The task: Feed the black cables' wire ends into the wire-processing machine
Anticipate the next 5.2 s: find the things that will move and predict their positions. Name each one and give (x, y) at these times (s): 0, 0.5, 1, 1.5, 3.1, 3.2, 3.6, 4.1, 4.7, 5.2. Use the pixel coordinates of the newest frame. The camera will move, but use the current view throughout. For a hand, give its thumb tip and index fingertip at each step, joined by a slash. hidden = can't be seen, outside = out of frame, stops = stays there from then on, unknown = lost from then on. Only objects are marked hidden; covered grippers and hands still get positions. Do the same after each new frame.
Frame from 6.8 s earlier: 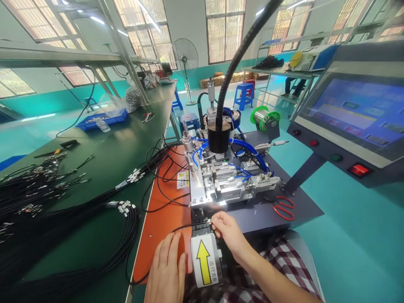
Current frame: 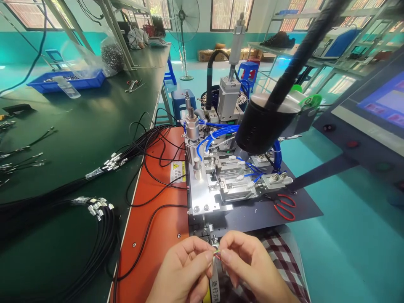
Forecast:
black cable with stripped wire ends: (215, 254) (218, 261) (214, 256) (214, 257) (216, 259) (217, 259) (215, 255) (211, 236) (211, 228) (210, 226)
left hand: (218, 249)/(214, 261) (225, 256)/(216, 266) (220, 250)/(214, 259) (220, 249)/(212, 261) (222, 256)/(215, 260) (223, 256)/(216, 263) (221, 251)/(212, 261) (201, 246)/(212, 239) (193, 240)/(210, 230) (189, 239)/(209, 228)
right hand: (217, 251)/(222, 262) (219, 244)/(224, 257) (217, 250)/(219, 260) (220, 245)/(226, 254) (221, 256)/(225, 269) (222, 252)/(226, 266) (217, 250)/(217, 255) (217, 226)/(221, 235) (214, 222)/(218, 231) (214, 221)/(218, 231)

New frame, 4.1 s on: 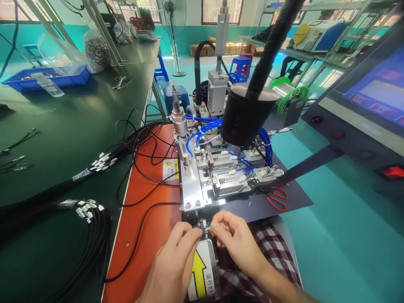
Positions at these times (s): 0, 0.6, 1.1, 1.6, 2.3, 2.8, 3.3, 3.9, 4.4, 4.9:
black cable with stripped wire ends: (204, 231) (204, 224) stops
left hand: (195, 242)/(206, 235) (187, 236)/(204, 225) (183, 236)/(203, 224) (188, 236)/(203, 225) (190, 235)/(204, 224) (192, 235)/(204, 224) (193, 235)/(203, 225) (195, 236)/(203, 227) (182, 239)/(201, 223) (186, 248)/(199, 225)
right hand: (210, 222)/(214, 230) (207, 218)/(212, 226) (207, 217)/(212, 226) (211, 219)/(212, 227) (208, 218)/(210, 224) (207, 216)/(208, 223) (207, 215)/(210, 225) (212, 224)/(212, 231) (211, 216)/(211, 226) (206, 217)/(211, 225)

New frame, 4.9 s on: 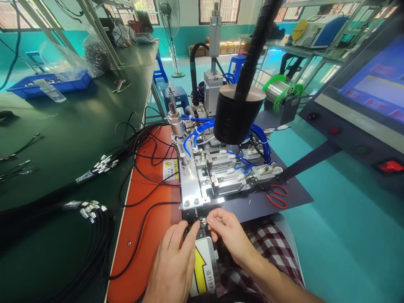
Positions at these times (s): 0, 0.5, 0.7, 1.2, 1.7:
black cable with stripped wire ends: (201, 221) (203, 222) (203, 222) (192, 228) (193, 225)
left hand: (186, 246)/(198, 223) (190, 241)/(200, 223) (190, 241)/(200, 224) (182, 255)/(177, 227) (178, 256)/(179, 229)
right hand: (205, 215)/(210, 223) (206, 214)/(209, 224) (206, 214)/(208, 225) (206, 215)/(209, 227) (228, 212)/(221, 220)

